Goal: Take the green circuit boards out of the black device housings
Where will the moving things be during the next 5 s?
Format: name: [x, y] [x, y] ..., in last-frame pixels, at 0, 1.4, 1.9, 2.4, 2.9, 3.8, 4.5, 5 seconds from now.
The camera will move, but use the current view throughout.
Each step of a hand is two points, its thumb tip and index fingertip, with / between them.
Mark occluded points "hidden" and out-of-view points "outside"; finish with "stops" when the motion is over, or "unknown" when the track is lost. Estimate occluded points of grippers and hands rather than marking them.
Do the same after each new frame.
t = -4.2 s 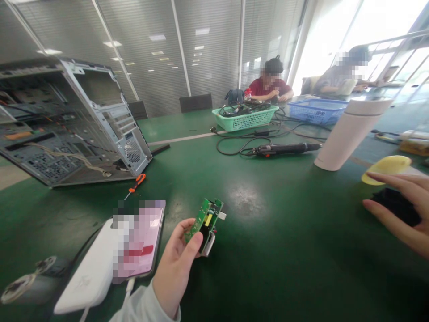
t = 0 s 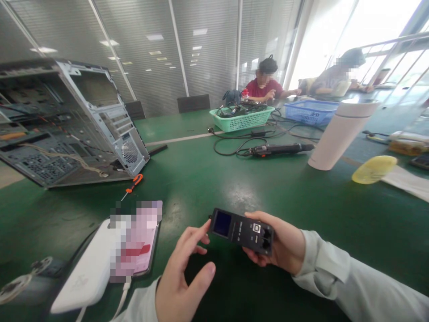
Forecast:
green circuit board with display: hidden [229, 244] [227, 254] [206, 234] [197, 221] [193, 221] [190, 218] [217, 241]
black device housing: [241, 232] [230, 245] [228, 240] [241, 223] [243, 225] [275, 203] [313, 201] [349, 200]
left hand: [209, 257]/[210, 224] [209, 251]/[210, 240] [216, 257]/[214, 232] [197, 245]/[200, 227] [189, 227]/[205, 232] [189, 226]/[202, 232] [184, 222]/[196, 221] [215, 253]/[210, 234]
right hand: [242, 213]/[241, 239] [228, 263]/[227, 231] [229, 264]/[222, 232] [239, 235]/[237, 204] [244, 211]/[240, 223] [275, 209]/[274, 190] unknown

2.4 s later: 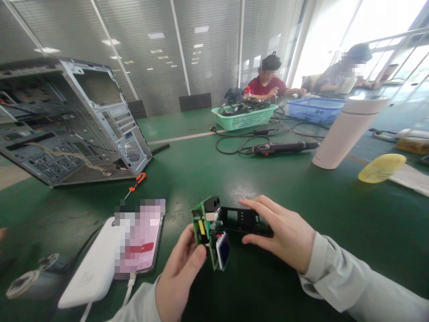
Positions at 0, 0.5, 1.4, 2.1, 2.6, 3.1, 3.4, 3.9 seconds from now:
green circuit board with display: [209, 233] [200, 220] [196, 219] [194, 216] [221, 239] [219, 254] [222, 249] [247, 241]
black device housing: [245, 222] [248, 224] [280, 201] [318, 200] [357, 199] stops
left hand: [200, 243]/[203, 226] [193, 226]/[208, 230] [192, 225]/[205, 230] [188, 221]/[199, 220] [218, 251]/[213, 232] [220, 265]/[222, 239] [223, 271]/[212, 224] [214, 260]/[218, 235]
right hand: [242, 234]/[240, 202] [248, 209]/[243, 221] [279, 208]/[277, 189] unknown

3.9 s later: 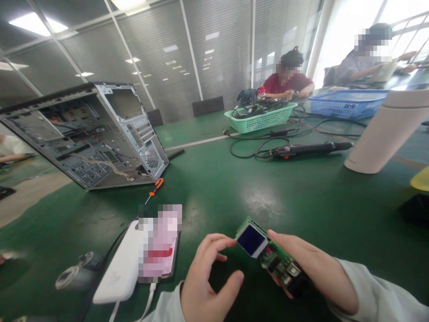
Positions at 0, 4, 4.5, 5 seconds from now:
green circuit board with display: [269, 255] hidden hidden [380, 218]
black device housing: [417, 211] [417, 211] [417, 211] [386, 219]
left hand: [233, 272]/[237, 245] [224, 259]/[232, 250] stops

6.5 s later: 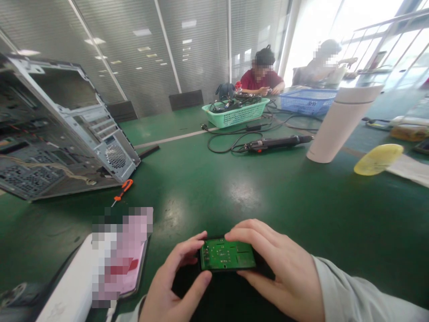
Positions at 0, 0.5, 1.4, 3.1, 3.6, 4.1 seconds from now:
green circuit board with display: [228, 255] [231, 263] [186, 237] [189, 237] [209, 257] [221, 262]
black device housing: [231, 257] [234, 255] [243, 230] hidden [425, 205] [425, 205]
left hand: [203, 268]/[205, 246] [205, 275]/[205, 261] [175, 253]/[174, 235] [174, 246]/[185, 236] [205, 273]/[196, 249] [209, 298]/[199, 240]
right hand: [247, 263]/[226, 245] [231, 275]/[226, 245] [245, 242]/[237, 203] unknown

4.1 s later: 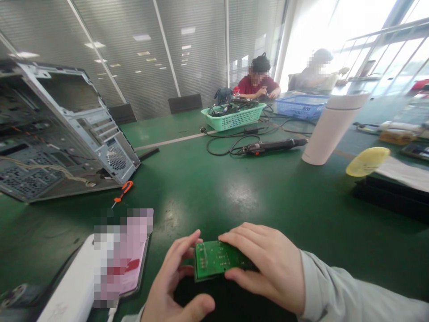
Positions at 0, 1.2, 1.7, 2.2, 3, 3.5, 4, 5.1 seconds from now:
green circuit board with display: [221, 259] hidden [399, 186] [321, 204] [265, 228] [225, 245] [225, 257] hidden
black device housing: [393, 199] [393, 199] [403, 197] hidden [233, 248] [228, 247] [225, 257] [235, 228]

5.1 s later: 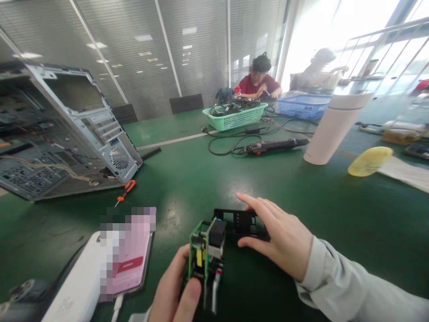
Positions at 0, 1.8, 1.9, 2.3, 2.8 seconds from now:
green circuit board with display: hidden [193, 242] [195, 240] [210, 263] [217, 276]
black device housing: [240, 224] [387, 198] stops

